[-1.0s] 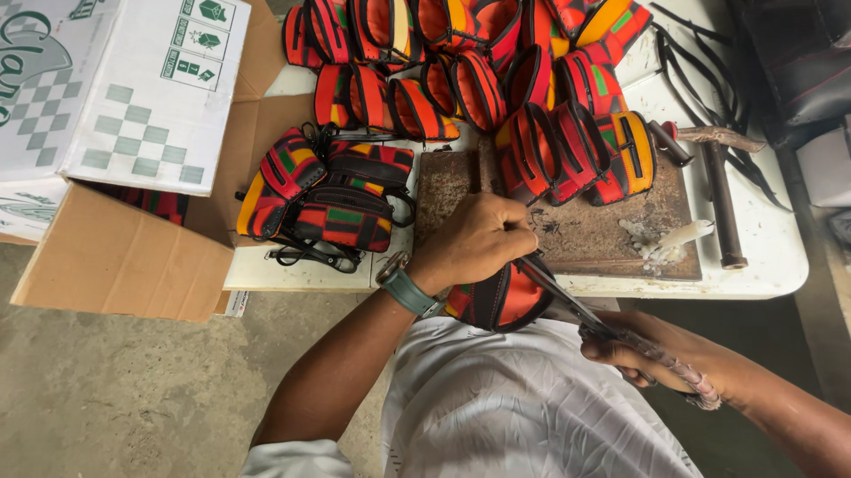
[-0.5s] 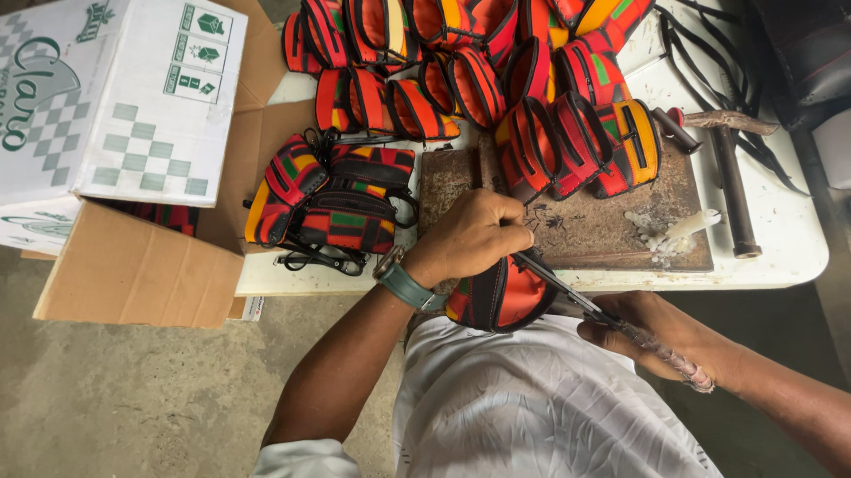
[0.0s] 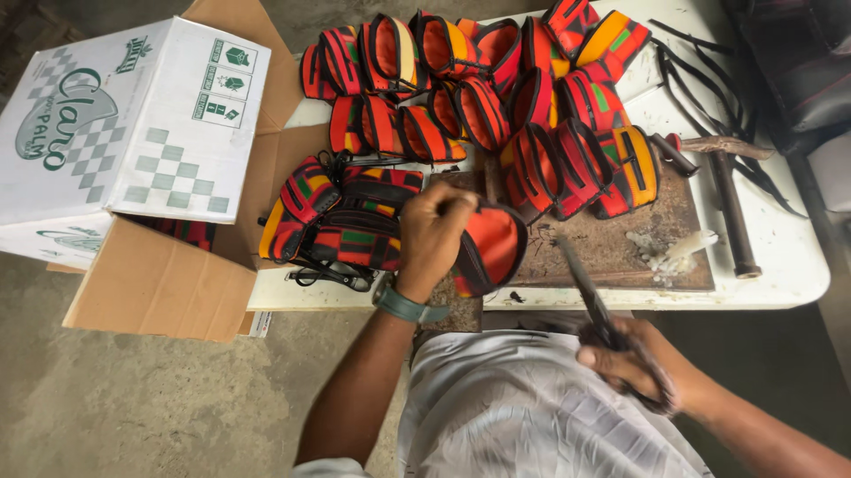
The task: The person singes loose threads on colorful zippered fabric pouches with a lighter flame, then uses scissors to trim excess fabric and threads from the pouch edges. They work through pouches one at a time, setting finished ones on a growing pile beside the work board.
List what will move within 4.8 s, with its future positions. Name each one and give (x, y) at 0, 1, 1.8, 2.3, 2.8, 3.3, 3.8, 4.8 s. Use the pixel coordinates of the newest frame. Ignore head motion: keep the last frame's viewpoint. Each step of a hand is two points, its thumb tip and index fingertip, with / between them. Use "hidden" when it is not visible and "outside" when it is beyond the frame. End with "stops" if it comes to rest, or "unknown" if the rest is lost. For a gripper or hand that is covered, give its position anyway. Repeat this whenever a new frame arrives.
large scissors with wrapped handle: (605, 325) (640, 206) (584, 228) (587, 232) (631, 232) (592, 249) (614, 354) (594, 334)
red patterned pouch with orange lining: (487, 250) (476, 225) (539, 313) (536, 327) (517, 328) (491, 342) (481, 298) (477, 300)
left hand: (475, 197)/(474, 198) (471, 278)/(442, 253) (532, 268)/(559, 245) (555, 281)/(567, 262) (550, 291)/(543, 249) (547, 316)/(542, 304) (535, 266)/(533, 262) (537, 278)/(531, 282)
right hand: (575, 354)/(580, 348) (565, 279)/(567, 225) (563, 281)/(569, 254) (568, 294)/(556, 265) (585, 290)/(591, 253) (567, 277)/(582, 258) (607, 382)/(598, 369) (568, 349)/(583, 354)

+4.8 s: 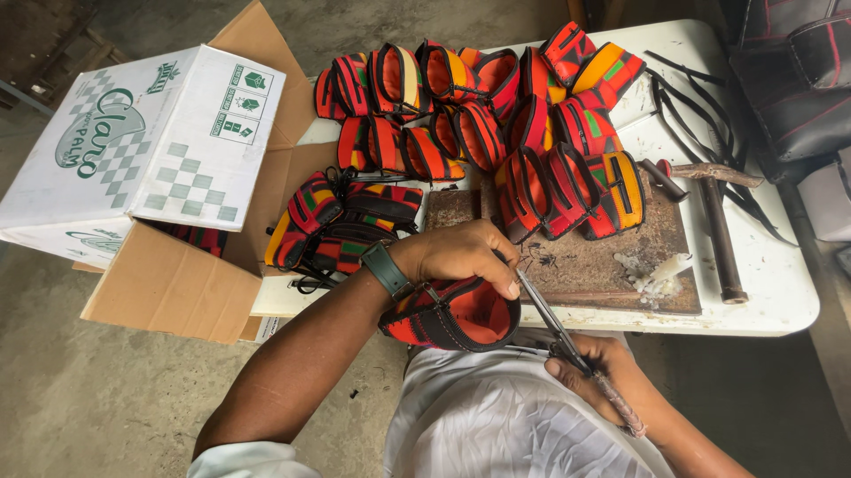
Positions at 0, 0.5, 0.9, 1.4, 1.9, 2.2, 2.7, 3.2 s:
large scissors with wrapped handle: (574, 353) (596, 346) (589, 346) (589, 337) (568, 335) (566, 330) (564, 329) (573, 333)
red patterned pouch with orange lining: (455, 313) (484, 208) (484, 207) (466, 204) stops
multicolored zipped pouch with black cord: (314, 204) (314, 204) (314, 204) (314, 204) (301, 193) (282, 167) (301, 199) (301, 199)
left hand: (510, 294)/(507, 298) (498, 163)/(494, 160) (488, 149)/(464, 126) (377, 205)/(345, 176) (333, 199)/(315, 178) (326, 194)/(309, 166) (399, 231)/(375, 191) (391, 244)/(391, 210)
right hand: (548, 367)/(564, 373) (572, 363)/(583, 378) (566, 364)/(578, 378) (564, 359)/(580, 379) (547, 360)/(561, 374) (547, 360)/(560, 370) (546, 359)/(561, 369) (552, 358)/(562, 363)

